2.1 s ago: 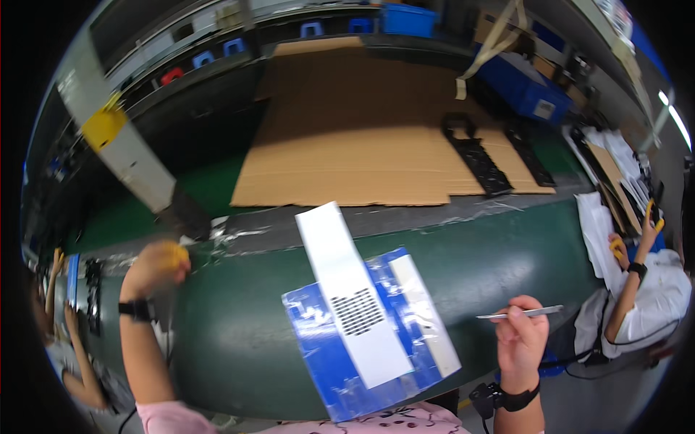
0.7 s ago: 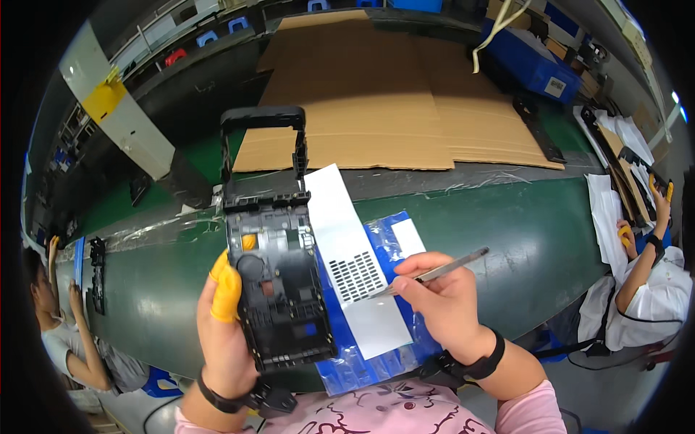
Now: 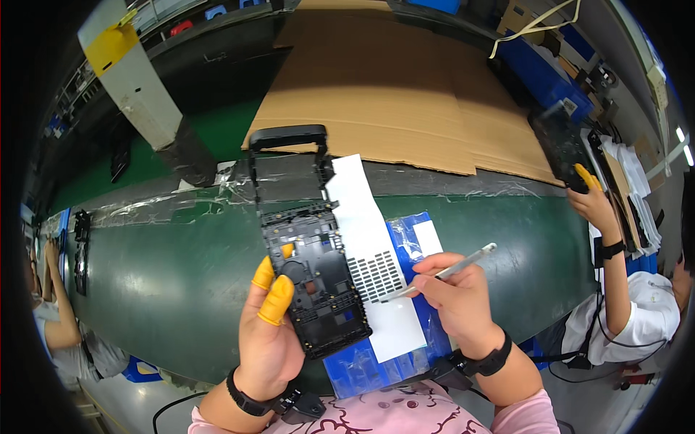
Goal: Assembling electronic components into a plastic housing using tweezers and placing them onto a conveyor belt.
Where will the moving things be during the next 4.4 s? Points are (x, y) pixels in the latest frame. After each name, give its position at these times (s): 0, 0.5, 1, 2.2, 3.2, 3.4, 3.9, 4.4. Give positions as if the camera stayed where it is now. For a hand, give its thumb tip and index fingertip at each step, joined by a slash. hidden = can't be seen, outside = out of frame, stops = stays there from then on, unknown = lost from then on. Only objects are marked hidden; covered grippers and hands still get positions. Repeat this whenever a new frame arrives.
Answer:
metal tweezers: (440, 275) (415, 321) (412, 321) (433, 310) (406, 310) (409, 306) (523, 281) (548, 308)
black plastic housing: (306, 245) (333, 257) (334, 257) (319, 264) (337, 271) (333, 268) (142, 189) hidden
left hand: (286, 281)/(288, 249) (301, 299)/(312, 261) (311, 305)/(311, 261) (295, 294)/(287, 248) (313, 319)/(304, 258) (325, 336)/(289, 258) (112, 195)/(122, 183) (296, 252)/(302, 237)
right hand: (420, 283)/(418, 270) (388, 331)/(384, 310) (386, 328)/(382, 309) (411, 315)/(411, 294) (380, 315)/(378, 294) (406, 309)/(403, 287) (519, 282)/(518, 264) (546, 307)/(548, 297)

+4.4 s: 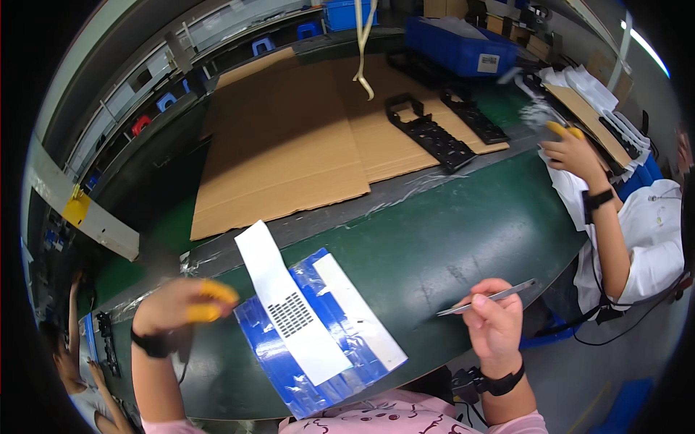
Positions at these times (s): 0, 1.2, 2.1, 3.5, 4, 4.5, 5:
metal tweezers: (486, 299) (334, 300) (344, 294) (313, 324) (343, 292) (298, 332) (291, 332)
black plastic housing: (431, 133) (195, 291) (226, 298) (227, 299) (221, 301) (240, 307) (237, 307)
left hand: (226, 302)/(233, 291) (174, 312)/(181, 287) (221, 324)/(221, 299) (259, 364)/(222, 305) (212, 330)/(212, 300) (231, 333)/(236, 302) unknown
right hand: (483, 299)/(483, 288) (309, 313)/(307, 303) (329, 304)/(325, 294) (303, 327)/(299, 312) (331, 297)/(326, 288) (285, 338)/(281, 323) (279, 337)/(274, 324)

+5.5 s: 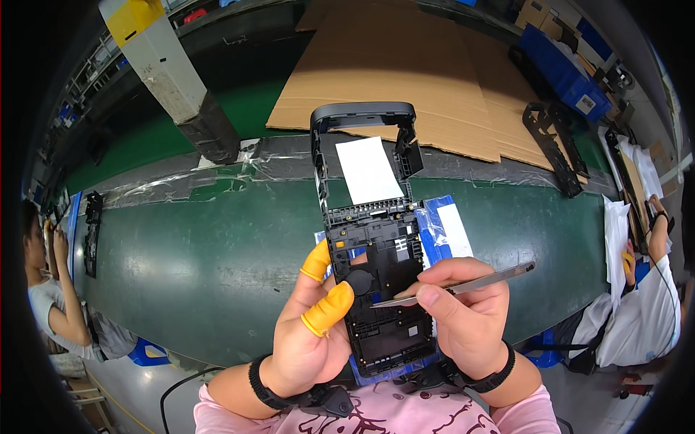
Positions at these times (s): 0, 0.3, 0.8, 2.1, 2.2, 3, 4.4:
metal tweezers: (454, 290) (457, 286) (558, 270) (555, 337) (555, 332) (475, 240) (449, 304)
black plastic housing: (374, 241) (373, 242) (161, 255) hidden hidden (160, 122) (160, 122)
black plastic housing: (554, 150) (554, 150) (554, 150) (549, 156) (550, 156) (344, 228) (359, 239)
left hand: (346, 288)/(342, 231) (347, 290)/(340, 230) (144, 260)/(150, 238) (543, 135)/(533, 122) (539, 135)/(530, 120) (300, 254)/(304, 215) (333, 273)/(346, 229)
right hand: (427, 294)/(424, 273) (432, 291)/(432, 269) (557, 267)/(555, 252) (553, 337)/(550, 330) (549, 332)/(546, 325) (456, 242)/(454, 231) (428, 311)/(425, 287)

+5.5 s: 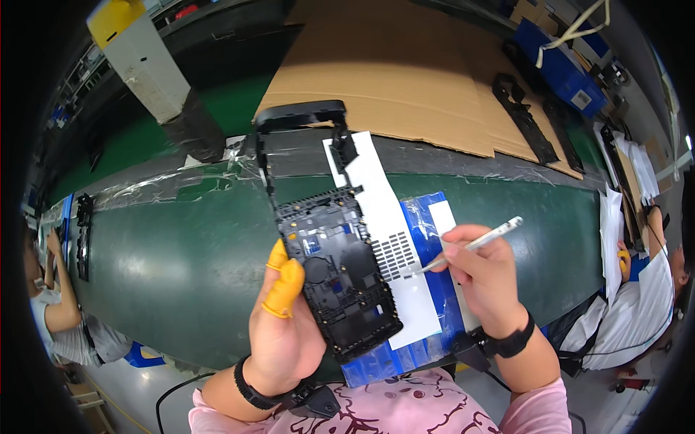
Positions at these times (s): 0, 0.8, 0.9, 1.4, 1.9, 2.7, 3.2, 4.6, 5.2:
metal tweezers: (465, 248) (471, 256) (471, 257) (477, 264) (565, 271) (551, 295) (556, 295) (459, 314) (453, 372)
black plastic housing: (324, 235) (373, 241) (372, 242) (357, 242) (144, 160) hidden hidden (101, 144) (101, 144)
black plastic housing: (525, 117) (525, 117) (525, 117) (525, 117) (525, 117) (539, 125) (496, 107) (342, 242) (339, 295)
left hand: (290, 258)/(314, 225) (311, 280)/(335, 242) (312, 279)/(335, 242) (321, 300)/(323, 238) (126, 160)/(133, 151) (520, 110)/(514, 118) (467, 96)/(463, 83) (311, 299)/(324, 229) (313, 362)/(333, 272)

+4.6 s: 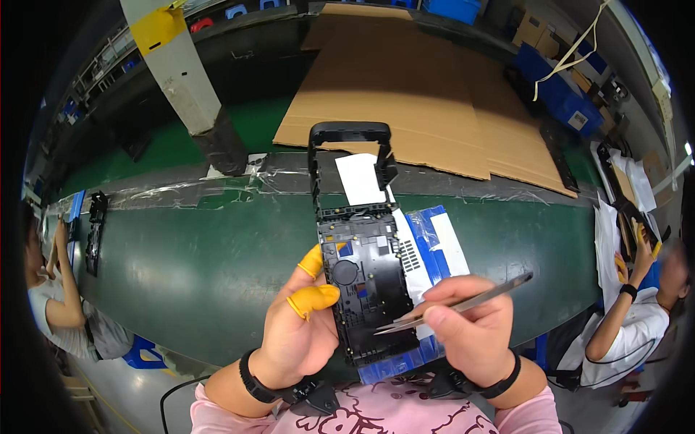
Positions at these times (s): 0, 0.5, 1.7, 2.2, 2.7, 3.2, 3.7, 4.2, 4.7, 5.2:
metal tweezers: (456, 307) (452, 352) outside outside (484, 433) (502, 431) (509, 433) (525, 344) (458, 258) (450, 261)
black plastic housing: (361, 245) (362, 281) outside (380, 414) (427, 407) (458, 419) (449, 413) (224, 362) (313, 242) (325, 208)
left hand: (333, 292)/(344, 236) (336, 339)/(354, 267) outside/(379, 413) outside/(373, 383) outside/(414, 378) outside/(445, 389) outside/(418, 386) (203, 392)/(190, 338) (274, 269)/(285, 229) (287, 220)/(315, 208)
right hand: (437, 304)/(435, 283) (431, 353)/(430, 331) outside outside (467, 433)/(472, 420) (485, 432)/(489, 421) (500, 433)/(505, 418) (519, 341)/(516, 333) (436, 261)/(435, 253) (431, 265)/(428, 256)

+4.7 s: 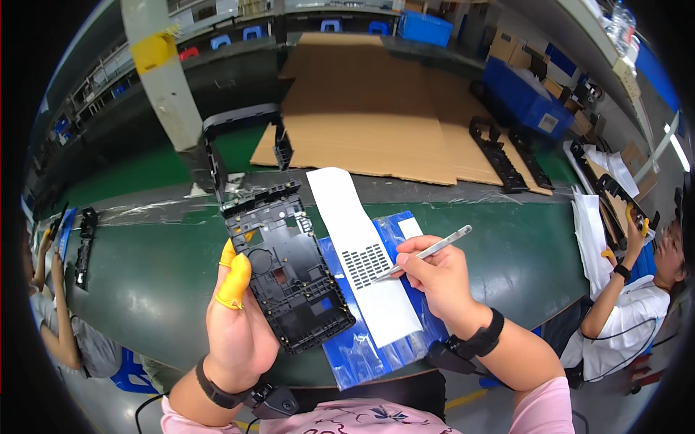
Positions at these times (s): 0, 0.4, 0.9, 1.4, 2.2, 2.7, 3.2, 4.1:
metal tweezers: (424, 254) (416, 259) (407, 251) (386, 265) (386, 266) (383, 266) (514, 272) hidden
black plastic housing: (274, 233) (291, 217) (309, 228) (322, 244) (322, 242) (322, 244) (150, 254) (163, 163)
left hand: (238, 258)/(251, 227) (257, 225)/(283, 217) (289, 251)/(294, 228) (307, 271)/(312, 242) (306, 275)/(311, 243) (317, 287)/(308, 246) (122, 240)/(137, 230) (152, 178)/(163, 171)
right hand: (401, 259)/(400, 252) (398, 265)/(395, 257) (391, 260)/(387, 239) (369, 273)/(366, 255) (369, 271)/(368, 259) (362, 276)/(358, 258) (507, 279)/(493, 273) outside

